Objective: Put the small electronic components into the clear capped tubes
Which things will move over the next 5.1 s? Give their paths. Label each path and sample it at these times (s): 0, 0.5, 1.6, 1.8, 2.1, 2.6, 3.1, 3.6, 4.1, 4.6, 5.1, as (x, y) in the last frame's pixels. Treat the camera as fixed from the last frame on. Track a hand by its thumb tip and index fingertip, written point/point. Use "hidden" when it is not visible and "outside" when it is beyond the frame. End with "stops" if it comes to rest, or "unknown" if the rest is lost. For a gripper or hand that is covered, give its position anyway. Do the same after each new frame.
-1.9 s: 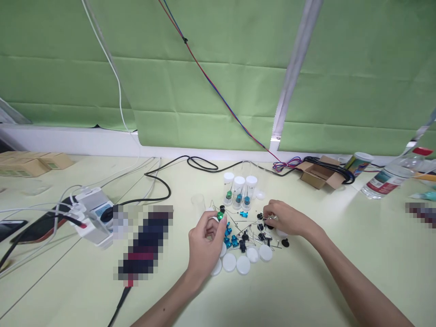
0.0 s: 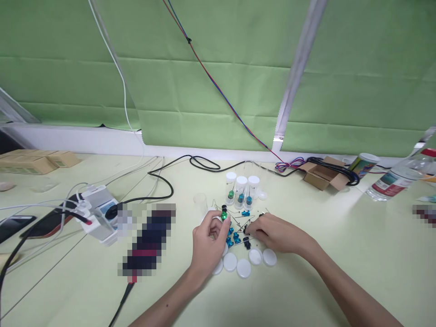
green metallic component: (224, 216) (224, 216) (221, 215) (221, 216) (222, 215) (225, 216) (225, 217) (225, 217) (225, 216) (220, 214) (212, 213)
left hand: (229, 220)/(225, 220) (230, 220)/(224, 220) (227, 219)/(221, 220) (227, 219)/(221, 221) (228, 219)/(222, 222) (230, 219)/(224, 221) (231, 220)/(225, 220) (231, 220)/(225, 221) (230, 220)/(225, 220) (226, 217)/(221, 219) (219, 215)/(213, 216)
right hand: (259, 232)/(250, 244) (259, 229)/(245, 232) (259, 216)/(252, 222) (260, 218)/(256, 224) (261, 216)/(257, 222) (262, 219)/(256, 222) (264, 218)/(254, 220) (258, 224)/(256, 224) (257, 222)/(259, 225) (261, 218)/(263, 222) (260, 220)/(264, 223)

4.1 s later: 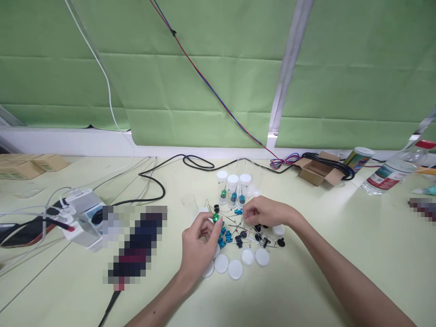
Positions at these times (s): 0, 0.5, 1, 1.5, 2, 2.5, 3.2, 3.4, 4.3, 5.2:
green metallic component: (215, 218) (210, 216) (201, 215) (199, 214) (200, 215) (194, 213) (228, 232) (227, 228) (223, 226) (223, 230)
thin metal pin: hidden hidden hidden (241, 214) (239, 204) (244, 207) (245, 206) hidden hidden hidden
left hand: (221, 222)/(216, 222) (216, 219)/(211, 221) (208, 217)/(202, 218) (207, 216)/(201, 218) (208, 217)/(202, 218) (203, 214)/(197, 216) (230, 235)/(229, 235) (228, 231)/(231, 228) (223, 229)/(227, 228) (225, 232)/(230, 228)
right hand: (250, 222)/(251, 225) (254, 218)/(255, 222) (252, 220)/(256, 223) (244, 215)/(252, 220) (242, 206)/(249, 214) (253, 210)/(258, 214) (251, 201)/(260, 208) (251, 201)/(257, 209) (226, 205)/(227, 214) (206, 205)/(204, 210)

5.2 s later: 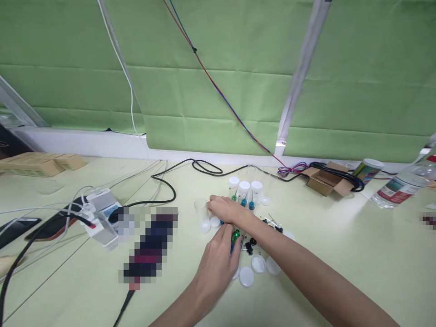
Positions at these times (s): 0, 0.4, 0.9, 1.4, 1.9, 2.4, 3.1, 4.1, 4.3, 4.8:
green metallic component: (236, 234) (236, 233) (229, 226) (227, 223) (228, 222) (228, 223) (231, 228) (238, 232) (238, 232) (226, 219)
left hand: (238, 236)/(242, 232) (239, 235)/(238, 238) (234, 227)/(231, 230) (230, 224)/(228, 225) (230, 225)/(228, 225) (231, 225)/(229, 225) (233, 231)/(236, 226) (248, 234)/(246, 230) (246, 235)/(244, 231) (234, 220)/(232, 217)
right hand: (217, 208)/(215, 213) (232, 200)/(224, 204) (242, 197)/(241, 203) (248, 203)/(245, 209) (247, 204)/(245, 212) (255, 204)/(247, 211) (255, 215)/(245, 221) (242, 218)/(244, 224) (242, 219)/(243, 224) (243, 212)/(238, 215)

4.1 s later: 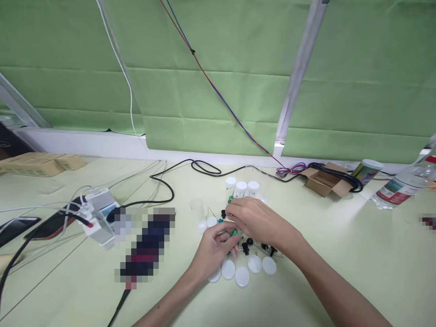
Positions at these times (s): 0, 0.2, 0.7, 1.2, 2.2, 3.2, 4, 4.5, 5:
green metallic component: (234, 233) (234, 233) (222, 220) (227, 225) (228, 227) stops
small metal hex key: hidden hidden (228, 212) (235, 224) (236, 225) (236, 224) (235, 224) (229, 220) (229, 219)
left hand: (243, 235)/(242, 231) (242, 235)/(240, 231) (230, 220)/(228, 217) (234, 225)/(232, 221) (234, 227)/(233, 224) (234, 227)/(232, 224) (233, 227)/(233, 223) (236, 227)/(234, 225) (231, 220)/(233, 227)
right hand: (238, 218)/(240, 225) (238, 219)/(239, 225) (239, 212)/(234, 216) (245, 225)/(246, 230) (245, 223)/(244, 228) (243, 223)/(243, 226) (243, 221)/(243, 227) (234, 215)/(234, 221) (233, 215)/(236, 223)

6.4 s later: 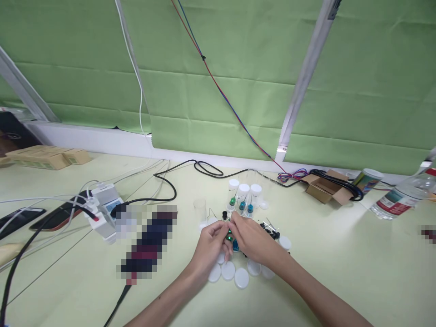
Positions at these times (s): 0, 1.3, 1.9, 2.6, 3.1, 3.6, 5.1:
right hand: (231, 224)/(234, 231) (231, 224)/(234, 232) (230, 223)/(232, 231) (231, 220)/(234, 232) (240, 216)/(246, 228) (260, 220)/(262, 230) (265, 240)/(260, 245)

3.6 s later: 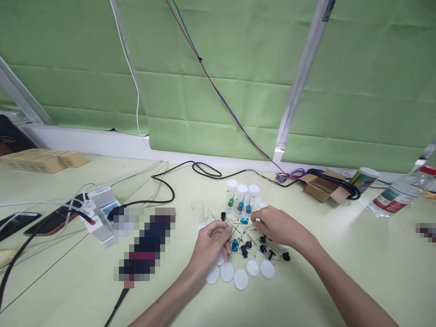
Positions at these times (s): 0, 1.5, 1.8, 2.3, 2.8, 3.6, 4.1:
right hand: (259, 220)/(261, 231) (264, 240)/(259, 245) (266, 244)/(260, 249) (262, 241)/(256, 243) (259, 251)/(255, 242) (261, 244)/(261, 243) (264, 241)/(261, 242)

